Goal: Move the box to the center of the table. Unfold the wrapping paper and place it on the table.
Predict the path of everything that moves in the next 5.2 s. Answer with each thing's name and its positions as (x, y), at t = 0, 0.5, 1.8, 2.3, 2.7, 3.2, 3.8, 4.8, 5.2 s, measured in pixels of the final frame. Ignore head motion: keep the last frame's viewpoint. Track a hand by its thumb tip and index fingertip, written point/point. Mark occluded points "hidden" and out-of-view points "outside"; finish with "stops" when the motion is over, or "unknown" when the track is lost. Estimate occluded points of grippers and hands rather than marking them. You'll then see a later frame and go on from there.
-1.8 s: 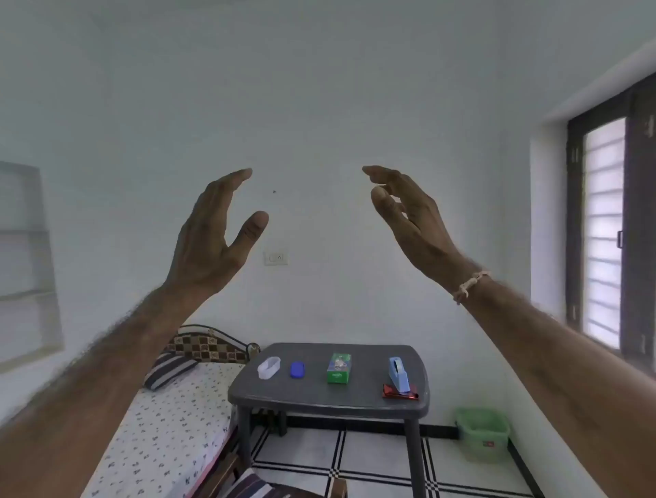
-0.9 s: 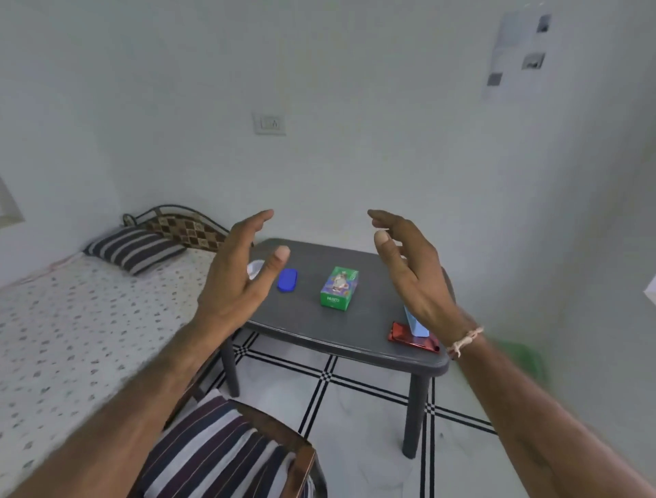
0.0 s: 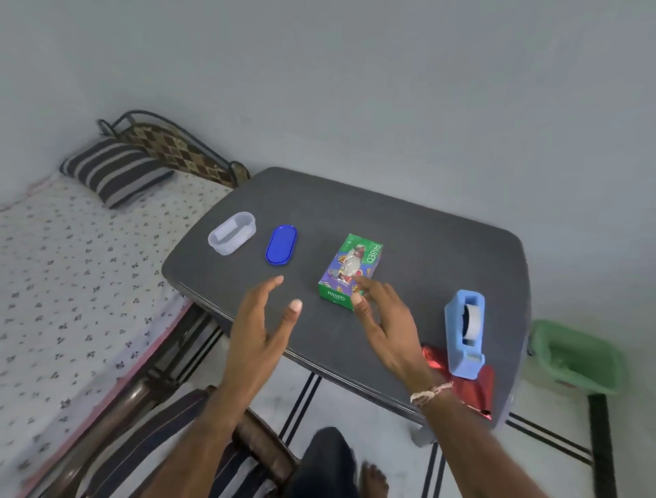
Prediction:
green and purple tissue box: (350, 270) (350, 270) (356, 273) (313, 272) (294, 258) (282, 257) stops
red and silver foil wrapping paper: (466, 384) (466, 384) (466, 384) (466, 384) (466, 384) (466, 384) (466, 384) (380, 323) (339, 301)
blue tape dispenser: (465, 333) (465, 333) (465, 333) (465, 333) (465, 333) (465, 333) (465, 333) (457, 336) (440, 334)
left hand: (298, 302)/(285, 276) (308, 253)/(302, 242) (316, 264)/(319, 252) (278, 277)/(283, 276) (255, 266)/(258, 265) (251, 266)/(244, 251) (414, 340)/(409, 317) (375, 308)/(376, 303) (332, 289)/(336, 287)
right hand: (357, 292)/(352, 277) (348, 258)/(351, 253) (352, 274)/(352, 276) (299, 285)/(300, 279) (274, 272)/(279, 265) (279, 281)/(292, 275) (429, 342)/(479, 354) (445, 350)/(481, 358) (367, 320)/(369, 301)

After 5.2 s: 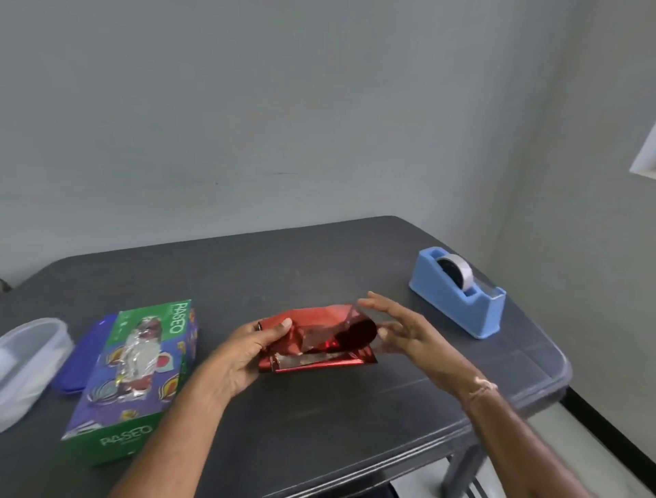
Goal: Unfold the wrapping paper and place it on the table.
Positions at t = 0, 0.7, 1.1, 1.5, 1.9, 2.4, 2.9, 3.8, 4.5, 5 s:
red and silver foil wrapping paper: (318, 337) (310, 326) (302, 350) (286, 342) (282, 325) (291, 336) (308, 344) (314, 363) (286, 377) (314, 369)
left hand: (294, 328)/(294, 327) (287, 319)/(287, 323) (277, 323)/(271, 325) (254, 311)/(274, 320) (249, 309)/(266, 314) (263, 315)/(278, 318) (267, 289)/(234, 274) (280, 313)/(265, 301) (256, 312)/(234, 306) (309, 357)/(286, 325)
right hand: (376, 331)/(362, 302) (350, 282)/(347, 290) (324, 313)/(333, 306) (270, 342)/(278, 328) (303, 312)/(307, 323) (291, 333)/(297, 339) (360, 295)/(342, 305) (346, 275)/(352, 272) (329, 302)/(333, 304) (414, 276)/(413, 286)

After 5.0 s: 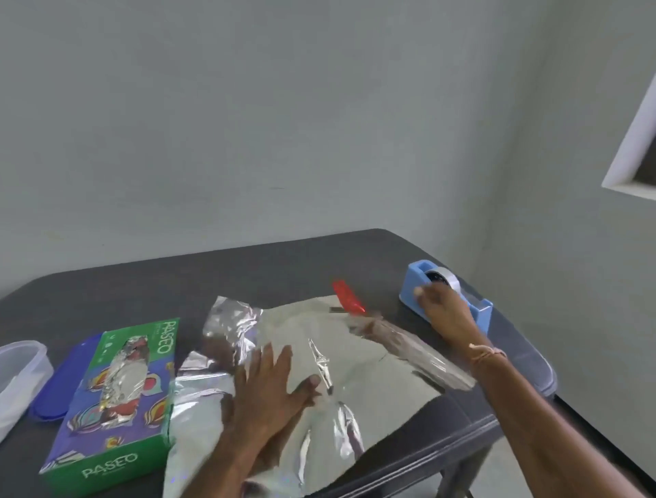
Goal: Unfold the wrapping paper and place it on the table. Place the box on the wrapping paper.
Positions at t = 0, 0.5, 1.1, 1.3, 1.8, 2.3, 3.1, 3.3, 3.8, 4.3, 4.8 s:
green and purple tissue box: (116, 402) (116, 402) (116, 402) (124, 409) (86, 403) (302, 349) (299, 349) (295, 353) (285, 357) (281, 360) (288, 357)
red and silver foil wrapping paper: (318, 385) (333, 388) (351, 381) (351, 381) (351, 381) (302, 408) (268, 402) (262, 400) (253, 402) stops
left hand: (313, 374)/(288, 341) (329, 373)/(301, 340) (203, 337)/(160, 325) (146, 387)/(108, 404) (129, 384)/(102, 379) (270, 388)/(241, 356) (230, 399)/(213, 354) (221, 399)/(207, 354) (214, 398)/(204, 362) (207, 401)/(196, 357) (248, 377)/(233, 341)
right hand: (414, 291)/(414, 302) (355, 361)/(358, 332) (256, 365)/(260, 346) (185, 371)/(187, 373) (169, 364)/(180, 360) (329, 323)/(329, 316) (322, 330)/(323, 326) (324, 329)/(320, 327) (309, 336)/(307, 330) (312, 341)/(310, 329) (316, 334)/(315, 323)

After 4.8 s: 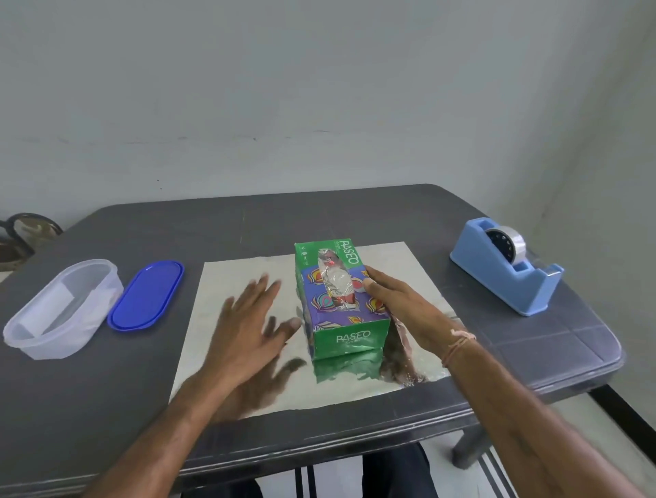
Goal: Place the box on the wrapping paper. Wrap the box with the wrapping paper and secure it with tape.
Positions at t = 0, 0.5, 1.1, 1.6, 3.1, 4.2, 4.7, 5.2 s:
green and purple tissue box: (339, 298) (343, 296) (340, 300) (339, 285) (341, 297) (340, 301) stops
red and silver foil wrapping paper: (302, 331) (302, 331) (302, 331) (302, 331) (302, 331) (302, 331) (296, 345) (296, 341)
left hand: (296, 313)/(280, 280) (329, 291)/(320, 264) (317, 299)/(322, 282) (321, 253)/(347, 279) (327, 306)/(321, 274) (329, 309)/(319, 272) (329, 306)/(318, 268) (330, 306)/(318, 266)
right hand: (363, 282)/(361, 271) (374, 286)/(366, 277) (370, 280)/(358, 288) (352, 270)/(339, 268) (369, 287)/(355, 274) (367, 287)/(356, 281) (410, 313)/(436, 293) (417, 318)/(444, 300)

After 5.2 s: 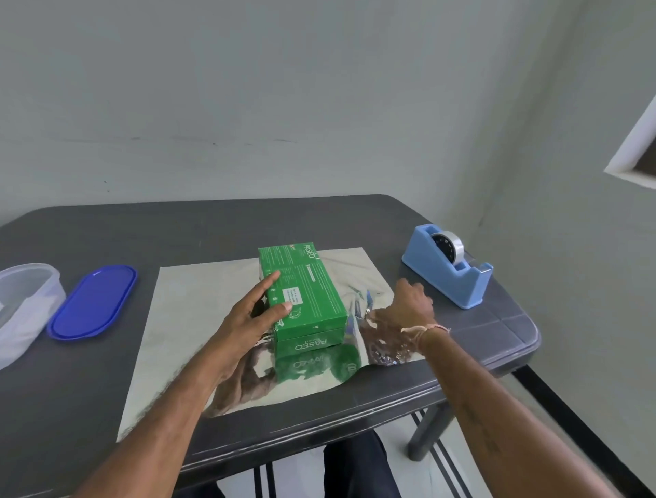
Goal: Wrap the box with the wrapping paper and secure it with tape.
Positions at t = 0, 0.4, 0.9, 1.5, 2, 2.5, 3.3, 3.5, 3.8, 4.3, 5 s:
green and purple tissue box: (301, 298) (303, 296) (305, 300) (300, 306) (298, 306) (292, 321) (288, 307) stops
red and silver foil wrapping paper: (261, 337) (265, 336) (261, 337) (249, 332) (250, 328) (247, 343) (311, 319) (306, 312) (305, 312) (300, 310) (258, 332)
left hand: (295, 301)/(283, 264) (296, 301)/(285, 264) (296, 302)/(284, 266) (289, 268)/(290, 271) (307, 271)/(287, 263) (307, 277)/(289, 269) (347, 230)/(316, 218) (317, 230)/(306, 226) (307, 224)/(295, 226) (298, 217)/(286, 224) (307, 301)/(287, 256)
right hand: (375, 312)/(399, 295) (381, 315)/(384, 313) (377, 281)/(382, 253) (310, 302)/(303, 245) (316, 309)/(317, 262) (325, 350)/(316, 334) (314, 319)/(308, 252) (312, 317)/(305, 250) (313, 317)/(301, 254) (314, 316)/(304, 253) (308, 313)/(306, 252)

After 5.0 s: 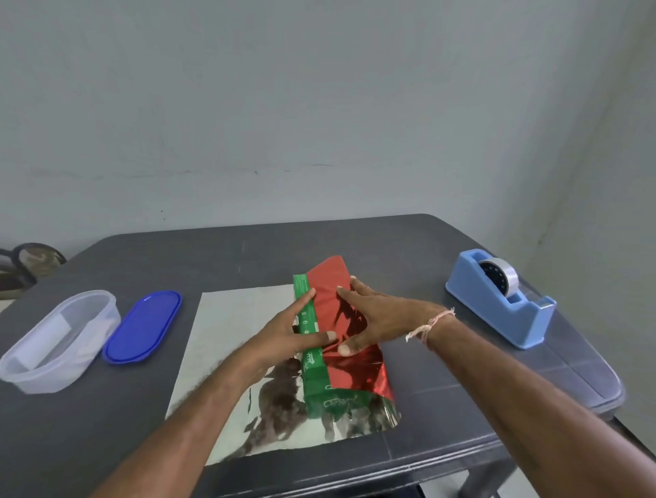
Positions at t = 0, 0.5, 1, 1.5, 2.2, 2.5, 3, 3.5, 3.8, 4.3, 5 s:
blue tape dispenser: (500, 298) (500, 298) (500, 298) (500, 298) (430, 301) (426, 301) (426, 298) (417, 298) stops
right hand: (339, 352)/(338, 283) (342, 364)/(344, 291) (338, 362)/(343, 292) (478, 318)/(557, 303) (424, 316)/(453, 311) (438, 298)/(448, 305) (439, 295)/(448, 298) (446, 305)/(447, 308) (442, 307)/(443, 311) (437, 312)/(441, 317) (446, 318)/(441, 327)

